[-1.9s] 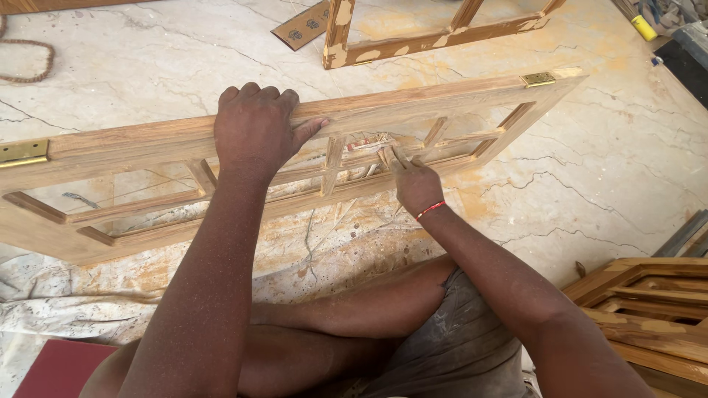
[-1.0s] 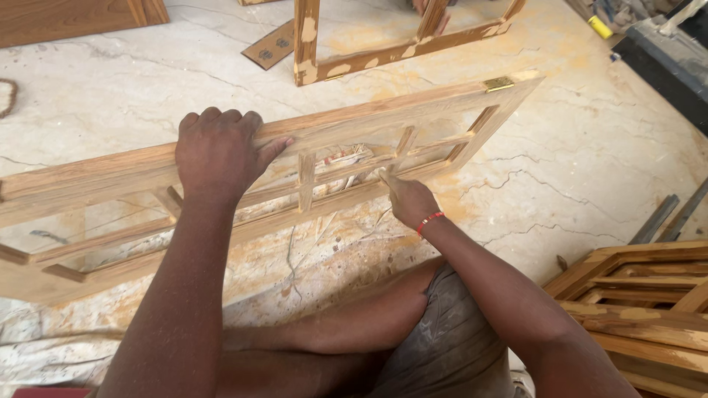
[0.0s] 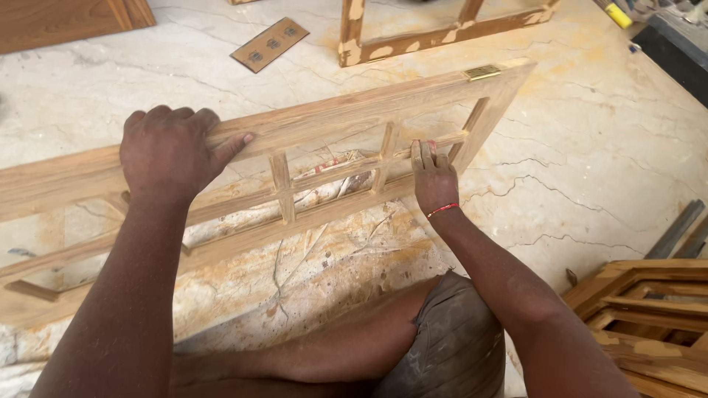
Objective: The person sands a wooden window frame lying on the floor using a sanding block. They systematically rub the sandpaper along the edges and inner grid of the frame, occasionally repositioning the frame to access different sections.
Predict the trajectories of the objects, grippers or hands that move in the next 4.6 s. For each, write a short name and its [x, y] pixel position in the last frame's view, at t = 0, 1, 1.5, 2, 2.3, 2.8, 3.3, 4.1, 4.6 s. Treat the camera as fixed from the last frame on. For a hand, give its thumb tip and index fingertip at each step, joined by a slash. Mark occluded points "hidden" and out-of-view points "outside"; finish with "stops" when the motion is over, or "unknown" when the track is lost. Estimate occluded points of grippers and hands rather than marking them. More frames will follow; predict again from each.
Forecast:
small worn piece of red sandpaper: [425, 149] [428, 145] [459, 128] [476, 151] [493, 131] [484, 124] [488, 107] [461, 107] [440, 130]
left hand: [246, 142]/[199, 129] [240, 148]/[194, 127] [236, 147]/[190, 128] [234, 147]/[184, 128] [231, 150]/[185, 132] [237, 150]/[195, 132] [239, 146]/[194, 127] [239, 153]/[193, 135] [246, 149]/[202, 127]
right hand: [418, 167]/[408, 141] [444, 162]/[440, 132] [458, 142]/[445, 121] [480, 146]/[473, 133] [480, 133]/[483, 134] [479, 117]/[481, 115] [482, 108]/[476, 109] [473, 104]/[464, 105] [459, 109]/[449, 113]

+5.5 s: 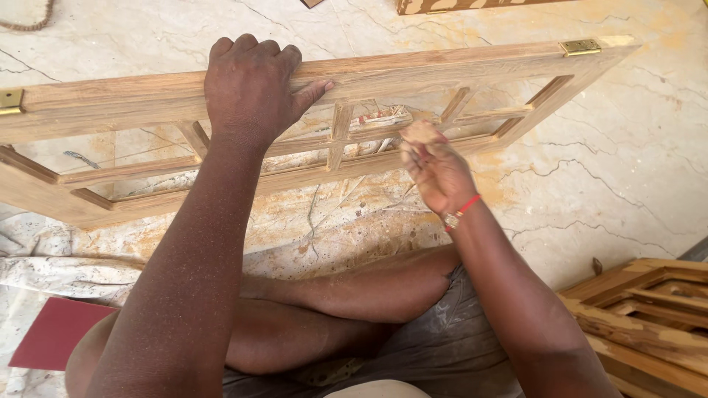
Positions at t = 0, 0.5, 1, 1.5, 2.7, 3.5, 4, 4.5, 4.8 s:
pale wooden window frame with brass hinges: [337, 139] [335, 140] [317, 140] [305, 141] [275, 134] [274, 126] [316, 141] [332, 133] [327, 112]
small worn piece of red sandpaper: [420, 135] [379, 110] [434, 106] [319, 117] [144, 128] [25, 149] [380, 169] [351, 119] [328, 85]
left hand: [327, 88]/[279, 69] [332, 93]/[281, 80] [321, 82]/[281, 59] [316, 64]/[288, 63] [298, 63]/[272, 49] [303, 59]/[277, 43] [307, 76]/[266, 73] unknown
right hand: [443, 125]/[439, 113] [401, 105]/[395, 104] [413, 105]/[404, 103] [300, 119]/[299, 112] [168, 128]/[163, 121] [49, 149]/[34, 145] [370, 174]/[361, 169] [326, 121]/[339, 96] [317, 97]/[326, 100]

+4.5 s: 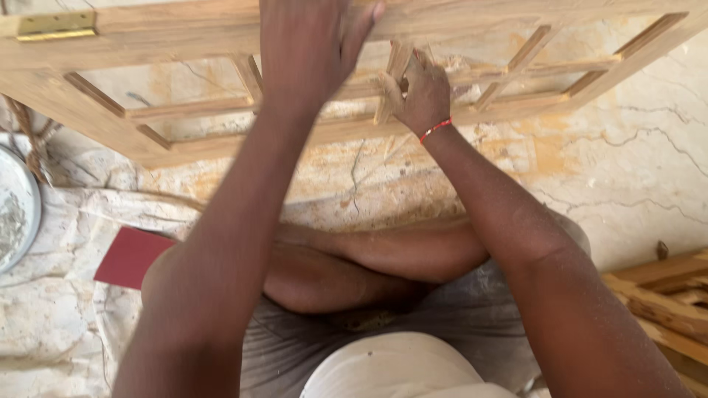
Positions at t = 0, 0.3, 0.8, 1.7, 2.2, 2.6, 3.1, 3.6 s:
pale wooden window frame with brass hinges: [388, 88] [384, 65] [410, 37] [381, 158] [360, 153] [292, 168] [344, 129] [381, 148]
small worn piece of red sandpaper: [410, 73] [388, 34] [404, 7] hidden hidden [320, 20] [378, 11] [410, 7]
right hand: [382, 75]/[398, 47] [375, 48]/[384, 51] [399, 8]/[427, 22] [379, 145]/[399, 149] [360, 144]/[382, 143] [333, 53]/[326, 61] [373, 49]/[362, 32] [411, 48]/[389, 31]

